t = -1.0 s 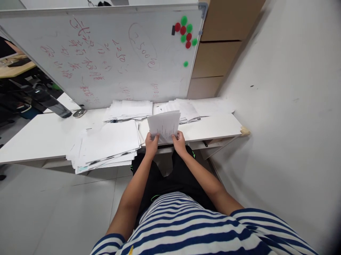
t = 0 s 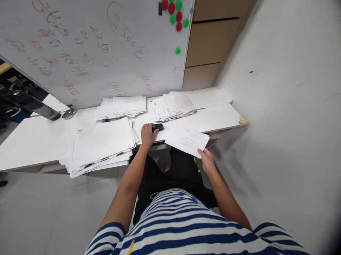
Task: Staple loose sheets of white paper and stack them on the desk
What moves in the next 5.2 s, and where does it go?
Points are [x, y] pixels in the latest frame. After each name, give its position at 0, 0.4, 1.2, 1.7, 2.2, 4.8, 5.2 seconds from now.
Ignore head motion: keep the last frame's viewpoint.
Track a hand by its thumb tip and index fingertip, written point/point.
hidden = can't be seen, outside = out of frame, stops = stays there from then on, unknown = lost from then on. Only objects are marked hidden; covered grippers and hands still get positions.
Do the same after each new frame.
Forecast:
printed white paper sheets: [186, 140] [185, 138] [175, 142] [175, 142] [175, 142] [128, 105] [128, 105]
left hand: [158, 129]/[155, 125] [158, 130]/[155, 126] [158, 131]/[156, 126] [156, 121]/[156, 122] [167, 116]/[165, 123] [164, 133]/[156, 130] [163, 132]/[156, 129]
right hand: [197, 149]/[197, 147] [197, 146]/[196, 145] [189, 145]/[188, 145] [189, 145]/[187, 145] [189, 146]/[187, 147] [138, 102]/[141, 101] [170, 109]/[172, 106]

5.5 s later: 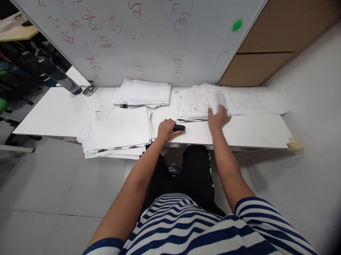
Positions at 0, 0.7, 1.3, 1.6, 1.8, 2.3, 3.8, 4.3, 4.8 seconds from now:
white paper sheets: [216, 100] [216, 98] [215, 96] [214, 96] [213, 96] [218, 83] [213, 126] [205, 128] [205, 130]
left hand: [184, 132]/[175, 127] [183, 131]/[174, 126] [183, 131]/[174, 126] [183, 131]/[174, 126] [183, 131]/[174, 126] [183, 131]/[174, 126] [204, 132]/[199, 128] [195, 137]/[193, 135] [194, 136]/[191, 136]
right hand: [211, 109]/[219, 105] [211, 99]/[215, 95] [209, 101]/[216, 94] [209, 100]/[216, 95] [209, 100]/[215, 97] [222, 86]/[219, 95] [213, 135]/[214, 131] [208, 137]/[209, 134] [208, 142]/[209, 140]

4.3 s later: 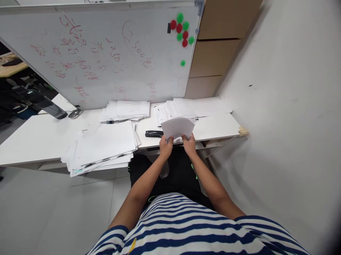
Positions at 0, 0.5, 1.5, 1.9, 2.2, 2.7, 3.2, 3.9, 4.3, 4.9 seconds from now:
black stapler: [154, 133] [154, 133] [157, 134] [157, 136] [157, 136] [155, 136] [152, 135] [159, 136] stops
white paper sheets: [178, 128] [178, 129] [189, 148] [175, 149] [174, 150] [175, 149] [175, 148] [173, 151] [173, 150] [189, 121]
left hand: [172, 136]/[171, 136] [171, 136]/[170, 137] [160, 137]/[156, 131] [160, 138]/[157, 131] [162, 138]/[159, 131] [165, 125]/[162, 124] [165, 127]/[162, 125] [154, 129]/[156, 133] stops
right hand: [182, 135]/[183, 134] [183, 139]/[184, 138] [197, 156]/[198, 153] [186, 154]/[185, 151] [186, 151]/[186, 149] [187, 154]/[186, 153] [187, 154]/[186, 153] [183, 159]/[180, 159] [185, 157]/[182, 156] [194, 138]/[193, 139]

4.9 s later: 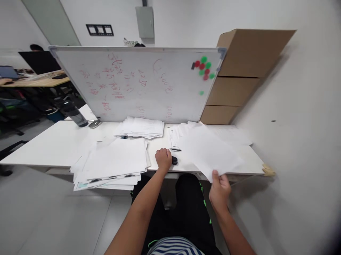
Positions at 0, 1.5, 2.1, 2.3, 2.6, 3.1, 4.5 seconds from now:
white paper sheets: [209, 151] [147, 127] stops
white paper sheets: hidden [197, 130] [197, 128] [196, 128] [197, 128] [197, 128] [192, 142]
left hand: [167, 150]/[168, 154] [168, 148]/[169, 152] [168, 148]/[169, 153] [168, 148]/[169, 153] [168, 148]/[169, 152] [168, 148]/[169, 152] [167, 147]/[167, 145]
right hand: [212, 170]/[211, 170] [194, 135]/[197, 132] [198, 133]/[198, 135] [197, 132]/[198, 135] [196, 135]/[197, 136] [198, 138]/[196, 137] [214, 137]/[208, 135]

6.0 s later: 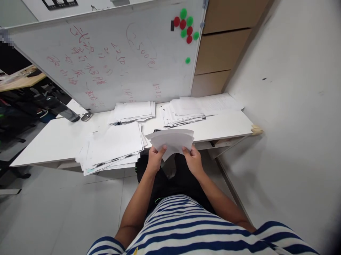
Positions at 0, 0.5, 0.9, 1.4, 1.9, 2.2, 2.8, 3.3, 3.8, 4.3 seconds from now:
black stapler: [157, 131] [157, 131] [157, 131] [157, 131] [167, 133] [166, 133] [166, 134] [168, 134] [173, 135] [171, 137]
white paper sheets: [172, 142] [171, 127] [164, 133] [187, 139] [203, 146] [192, 147] [181, 149] stops
left hand: [165, 145]/[164, 141] [167, 135]/[166, 134] [165, 138]/[164, 138] [185, 147]/[187, 146] [169, 136]/[166, 127] [164, 136]/[164, 130] [165, 138]/[165, 131] [166, 121]/[165, 123] [171, 125]/[167, 124] [170, 123]/[166, 123]
right hand: [183, 147]/[182, 143] [176, 138]/[173, 134] [177, 143]/[176, 141] [191, 157]/[190, 154] [209, 159]/[208, 155] [202, 159]/[201, 155] [192, 157]/[189, 154] [193, 155]/[191, 154] unknown

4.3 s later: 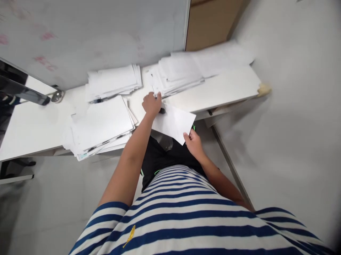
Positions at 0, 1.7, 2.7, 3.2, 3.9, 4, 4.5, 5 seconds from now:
black stapler: [160, 110] [156, 108] [157, 107] [158, 107] [156, 108] [153, 109] [147, 106] [147, 106]
white paper sheets: [173, 123] [116, 79] stops
printed white paper sheets: hidden [177, 66] [182, 62] [176, 62] [157, 75] [160, 81] [176, 111] [174, 113]
left hand: [160, 93]/[155, 94] [153, 101]/[154, 105] [152, 100]/[153, 105] [152, 101]/[153, 105] [149, 100]/[150, 100] [146, 99]/[147, 98] [164, 118]/[163, 111] [160, 123]/[164, 118]
right hand: [184, 133]/[183, 131] [135, 75]/[137, 73] [181, 68]/[182, 68] [183, 70]/[179, 75] [189, 74]/[183, 77] [194, 74]/[188, 79] [196, 82]/[193, 91] [191, 106]/[190, 102]

